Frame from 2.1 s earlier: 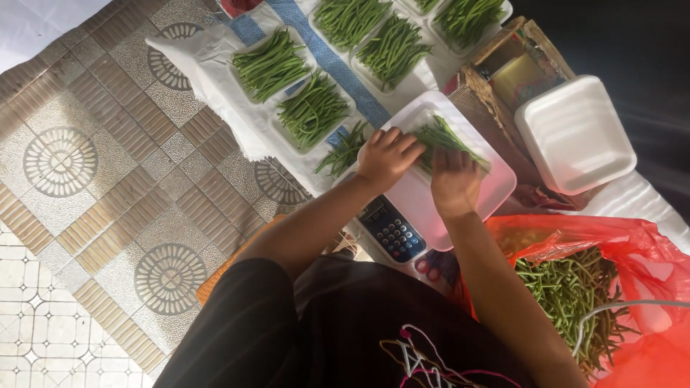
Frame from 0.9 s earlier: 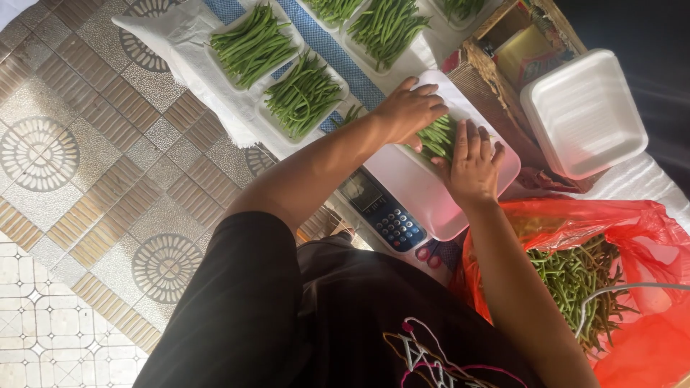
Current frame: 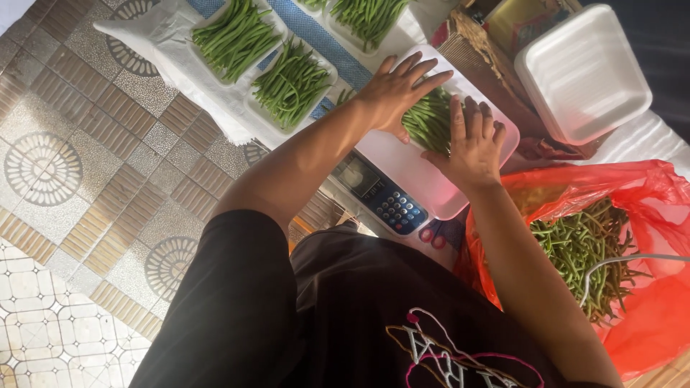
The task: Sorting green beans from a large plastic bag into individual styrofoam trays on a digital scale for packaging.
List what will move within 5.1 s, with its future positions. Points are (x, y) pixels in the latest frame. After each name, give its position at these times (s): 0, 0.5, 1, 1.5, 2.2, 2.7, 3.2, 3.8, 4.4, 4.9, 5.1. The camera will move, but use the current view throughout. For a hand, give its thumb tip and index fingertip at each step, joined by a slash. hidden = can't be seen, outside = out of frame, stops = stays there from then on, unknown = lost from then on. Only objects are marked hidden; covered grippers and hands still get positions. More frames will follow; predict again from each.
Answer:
red plastic bag of green beans: (582, 257) (582, 257) (582, 257) (582, 257) (582, 257) (582, 257) (582, 257) (588, 268) (572, 264) (605, 276) (578, 267)
left hand: (405, 143)/(448, 73) (415, 146)/(447, 76) (409, 139)/(446, 74) (413, 148)/(446, 76) (430, 146)/(438, 89) (505, 231)/(544, 244) (509, 258)/(508, 256) (505, 272)/(504, 277) (488, 271)/(486, 278) (561, 269)/(586, 275) (549, 292)/(605, 283)
right hand: (423, 154)/(457, 97) (428, 153)/(455, 101) (435, 155)/(467, 102) (434, 159)/(465, 103) (673, 239)/outside (638, 312)/(649, 293) (536, 269)/(551, 247) (521, 273)/(513, 272) (501, 284)/(513, 282) (577, 352)/(553, 330) (546, 363)/(534, 334)

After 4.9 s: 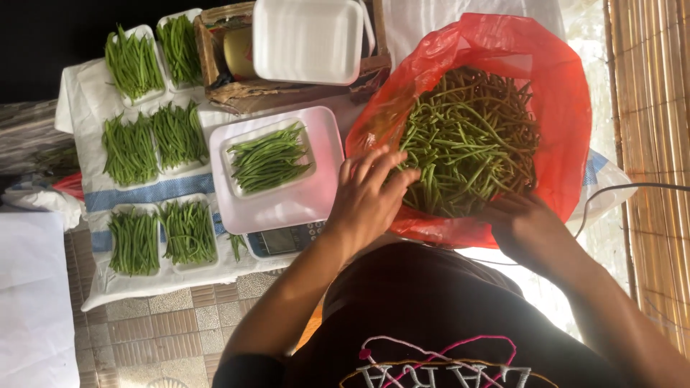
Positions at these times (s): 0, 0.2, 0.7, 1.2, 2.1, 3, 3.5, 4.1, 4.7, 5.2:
left hand: (399, 186)/(415, 174) (445, 191)/(462, 148) (478, 176)/(516, 119) (473, 172)/(488, 112) (429, 176)/(446, 175) (447, 187)/(457, 176) (459, 255)/(454, 247) (466, 201)/(483, 180) (424, 176)/(428, 159) (421, 175)/(427, 160)
right hand: (504, 216)/(472, 218) (514, 238)/(482, 226) (511, 221)/(511, 220) (498, 181)/(519, 117) (540, 177)/(522, 179) (483, 223)/(476, 185) (511, 186)/(514, 177) (526, 193)/(521, 184) (510, 185)/(508, 181) (432, 193)/(463, 155)

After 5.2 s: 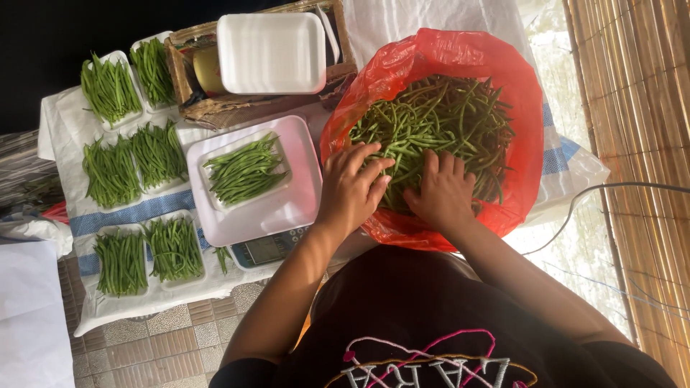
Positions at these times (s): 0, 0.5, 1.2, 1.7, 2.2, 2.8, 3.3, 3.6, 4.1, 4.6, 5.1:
handful of green beans: hidden hidden (427, 152) (423, 135) (429, 115) hidden hidden hidden hidden hidden hidden
bundle of green beans: hidden hidden hidden hidden hidden hidden hidden (410, 166) (371, 174) (367, 182) (379, 191)
left hand: (387, 176)/(391, 161) (395, 192)/(397, 177) (389, 198)/(392, 182) (384, 199)/(388, 185) (383, 201)/(386, 185) (377, 201)/(390, 189) (379, 190)/(384, 170) (408, 174)/(410, 158) (370, 167)/(380, 154) (363, 168)/(370, 161) (373, 177)/(383, 171)
right hand: (404, 192)/(430, 153) (399, 199)/(420, 145) (404, 198)/(414, 148) (435, 163)/(443, 126) (427, 155)/(430, 104) (477, 123)/(479, 126) (433, 174)/(443, 173) (432, 165)/(433, 172) (430, 180)/(434, 179) (412, 201)/(412, 195) (421, 172)/(423, 168)

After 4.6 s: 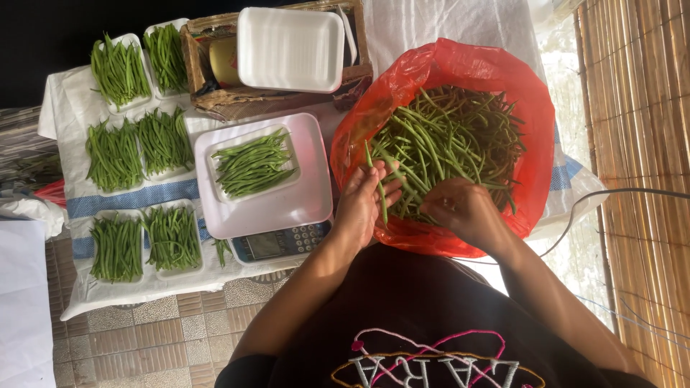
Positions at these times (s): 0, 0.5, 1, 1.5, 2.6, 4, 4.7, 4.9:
bundle of green beans: (378, 185) (390, 195) (379, 195) (389, 188) (380, 193) (371, 191) (377, 193) (379, 193)
left hand: (376, 171)/(384, 165) (386, 180)/(395, 176) (380, 185)/(388, 175) (385, 170)/(392, 161) (376, 182)/(387, 172) (369, 180)/(372, 169) (384, 182)/(383, 169) (385, 181)/(385, 168)
right hand: (422, 207)/(423, 201) (434, 179)/(435, 175) (468, 108)/(462, 103) (421, 215)/(428, 219) (465, 163)/(467, 155) (484, 164)/(481, 156) (446, 178)/(446, 176) (453, 182)/(445, 186)

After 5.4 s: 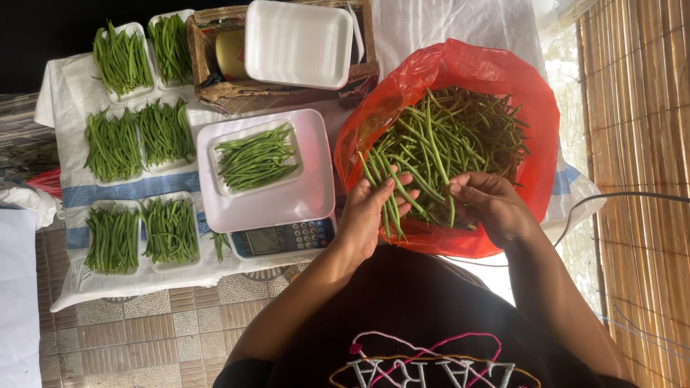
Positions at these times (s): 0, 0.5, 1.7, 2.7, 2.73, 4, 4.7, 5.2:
bundle of green beans: (387, 193) (389, 192) (360, 194) (338, 192) (343, 191) (259, 192) (253, 155) (256, 152)
left hand: (394, 178)/(396, 167) (396, 180)/(398, 171) (363, 192)/(364, 172) (335, 191)/(339, 171) (341, 191)/(345, 172) (247, 205)/(242, 185) (197, 221)/(191, 214) (175, 229)/(168, 223)
right hand: (450, 187)/(447, 191) (457, 177)/(455, 169) (371, 178)/(365, 186) (444, 186)/(443, 181) (437, 191)/(434, 187) (266, 203)/(271, 205) (254, 152)/(241, 141) (236, 158)/(218, 133)

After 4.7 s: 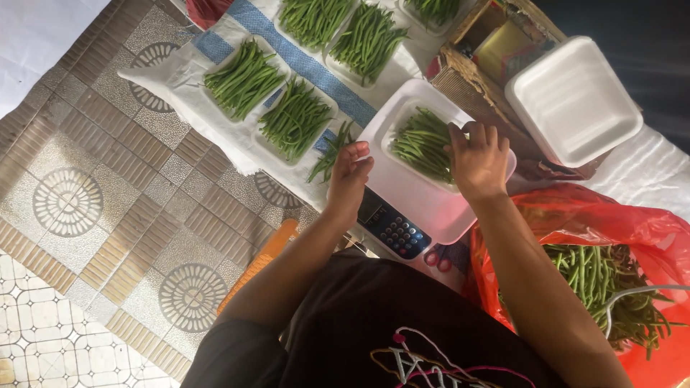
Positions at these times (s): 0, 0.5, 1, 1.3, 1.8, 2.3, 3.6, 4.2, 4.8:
small bunch of green beans: hidden hidden hidden hidden hidden (593, 313) (596, 319) (545, 309) (545, 303)
left hand: (370, 159)/(365, 146) (356, 152)/(354, 140) (349, 168)/(344, 151) (412, 187)/(404, 174) (535, 297)/(555, 304) (595, 311)/(597, 312) (615, 312)/(615, 292) (552, 277)/(556, 277) (559, 279)/(562, 269)
right hand: (449, 146)/(455, 129) (453, 146)/(470, 116) (676, 255)/(678, 253) outside (525, 312)/(537, 314) (641, 342)/(634, 329) (665, 343)/(672, 335) (622, 327)/(623, 315) (575, 326)/(578, 328)

